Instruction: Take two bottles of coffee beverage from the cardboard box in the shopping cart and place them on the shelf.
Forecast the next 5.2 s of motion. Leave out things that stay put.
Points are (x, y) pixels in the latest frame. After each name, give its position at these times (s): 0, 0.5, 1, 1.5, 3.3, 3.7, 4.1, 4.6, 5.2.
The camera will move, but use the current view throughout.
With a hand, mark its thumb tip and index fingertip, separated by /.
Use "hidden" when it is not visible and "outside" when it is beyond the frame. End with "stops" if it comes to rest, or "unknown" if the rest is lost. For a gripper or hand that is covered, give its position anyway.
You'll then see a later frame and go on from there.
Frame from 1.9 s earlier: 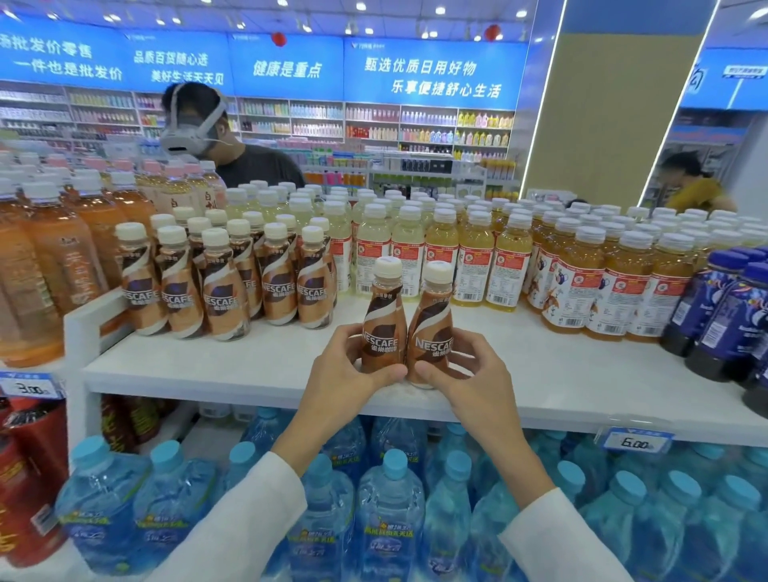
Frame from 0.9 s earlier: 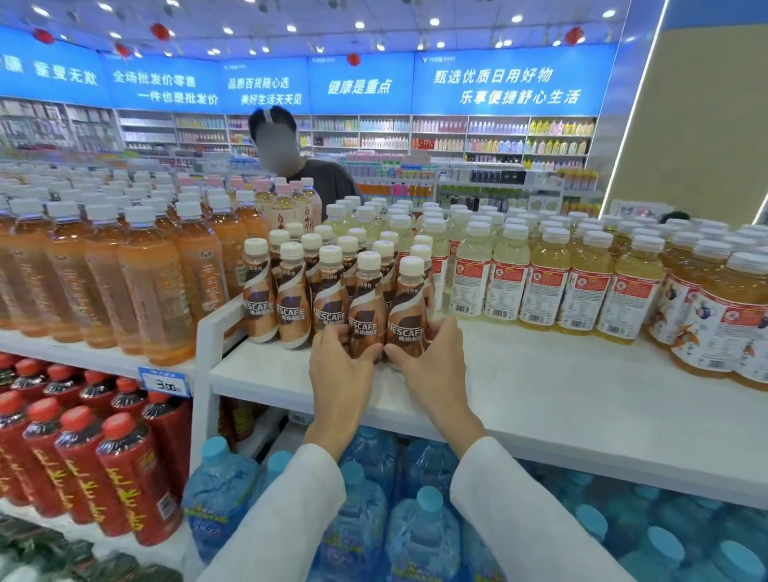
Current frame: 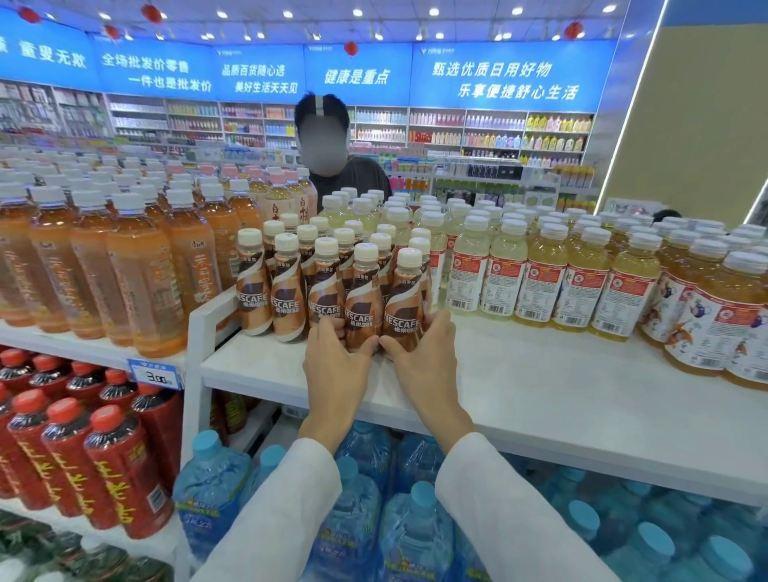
left hand: (377, 334)/(345, 321) (370, 367)/(344, 348) outside outside unknown
right hand: (384, 335)/(423, 317) (396, 376)/(420, 344) outside/(344, 563) outside outside outside outside outside outside

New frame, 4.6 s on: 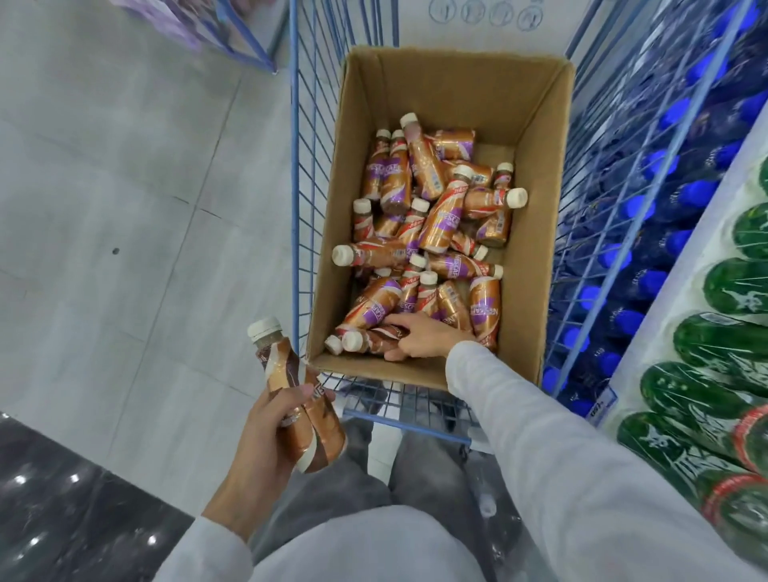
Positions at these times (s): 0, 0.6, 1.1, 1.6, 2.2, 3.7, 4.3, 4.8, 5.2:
brown Nescafe coffee bottle: (298, 396) (335, 383) hidden hidden hidden hidden hidden hidden hidden
brown Nescafe coffee bottle: (374, 342) (525, 395) hidden hidden hidden hidden hidden hidden hidden
left hand: (312, 394)/(317, 373) (394, 355)/(392, 267) unknown
right hand: (386, 355)/(381, 321) (525, 370)/(515, 314) unknown

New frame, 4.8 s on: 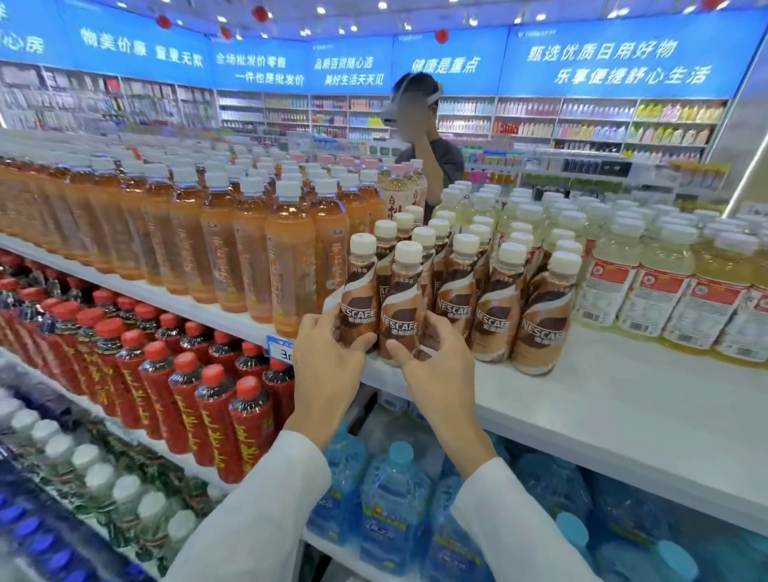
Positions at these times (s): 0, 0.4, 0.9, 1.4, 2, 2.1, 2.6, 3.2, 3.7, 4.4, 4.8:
left hand: (372, 334)/(348, 308) (372, 328)/(350, 311) (371, 334)/(347, 310) (343, 410)/(320, 389) outside outside outside outside outside outside outside
right hand: (390, 339)/(418, 310) (388, 335)/(417, 307) (385, 336)/(420, 306) (379, 411)/(394, 375) outside outside outside outside outside outside outside

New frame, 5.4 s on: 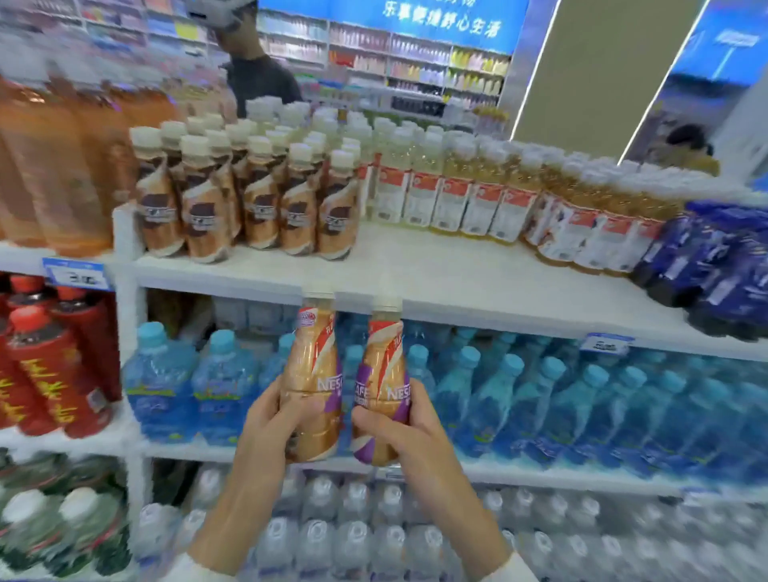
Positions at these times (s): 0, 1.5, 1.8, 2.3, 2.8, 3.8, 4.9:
purple-label Nescafe coffee bottle: (312, 377) (505, 245) (493, 245) (496, 243) (459, 222) (422, 199) (477, 206)
purple-label Nescafe coffee bottle: (382, 384) (534, 255) (529, 252) (527, 249) (490, 230) (449, 205) (504, 209)
left hand: (330, 408)/(337, 382) (512, 291)/(476, 248) (473, 284)/(463, 257) (488, 283)/(468, 252) (453, 255)/(435, 230) (421, 231)/(403, 209) (400, 350)/(384, 334)
right hand: (366, 421)/(379, 392) (516, 296)/(521, 263) (498, 287)/(520, 263) (510, 289)/(521, 258) (466, 261)/(482, 235) (434, 236)/(451, 207) (491, 342)/(478, 317)

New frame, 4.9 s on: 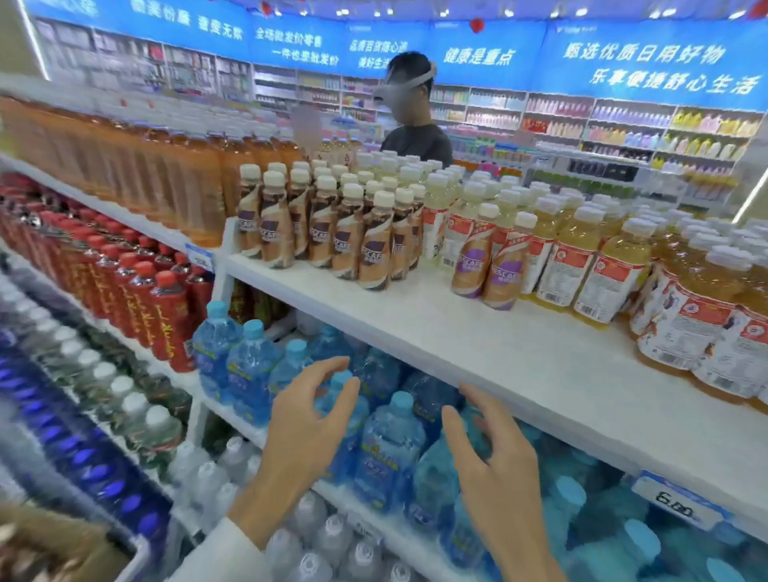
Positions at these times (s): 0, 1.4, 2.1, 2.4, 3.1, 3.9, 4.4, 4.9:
purple-label Nescafe coffee bottle: hidden outside outside outside outside outside (66, 394) (305, 395)
purple-label Nescafe coffee bottle: hidden outside outside outside outside outside (134, 390) (365, 411)
left hand: (354, 381)/(352, 361) outside unknown
right hand: (446, 411)/(454, 380) outside/(8, 563) (9, 556)/(14, 555) outside/(2, 577) outside outside (103, 417)/(134, 384) (338, 428)/(379, 398)

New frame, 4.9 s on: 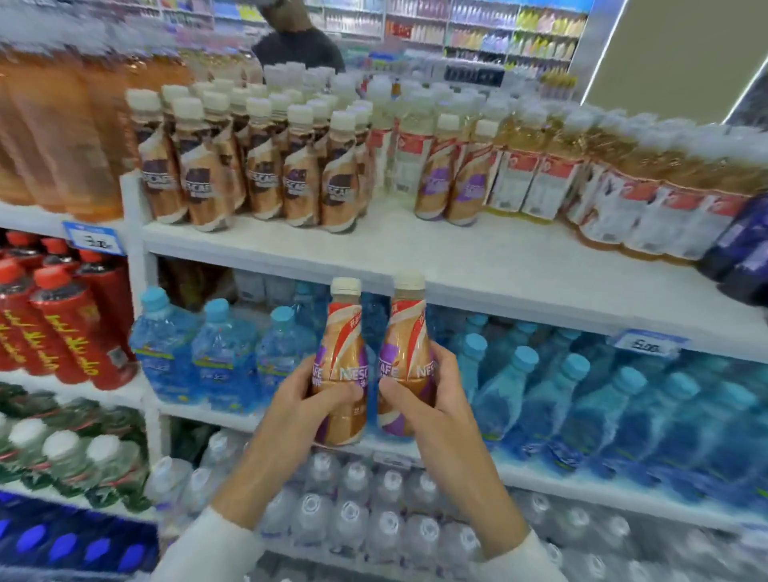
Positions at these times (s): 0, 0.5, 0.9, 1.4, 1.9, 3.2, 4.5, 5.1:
purple-label Nescafe coffee bottle: (341, 362) (492, 209) (468, 214) (470, 212) (468, 213) (507, 182) stops
purple-label Nescafe coffee bottle: (406, 358) (534, 230) (512, 224) (513, 222) (512, 221) (542, 192) (541, 186) (548, 185)
left hand: (364, 391)/(364, 364) (507, 238)/(499, 219) (486, 243)/(469, 214) (484, 256)/(445, 224) (476, 259)/(450, 221) (507, 216)/(484, 193) (509, 213)/(483, 192) (503, 233)/(480, 215)
right hand: (389, 382)/(413, 340) (504, 251)/(532, 225) (485, 248)/(514, 223) (483, 262)/(520, 229) (482, 263)/(510, 229) (529, 226)/(542, 199) (517, 216)/(544, 198) (545, 255)/(559, 235)

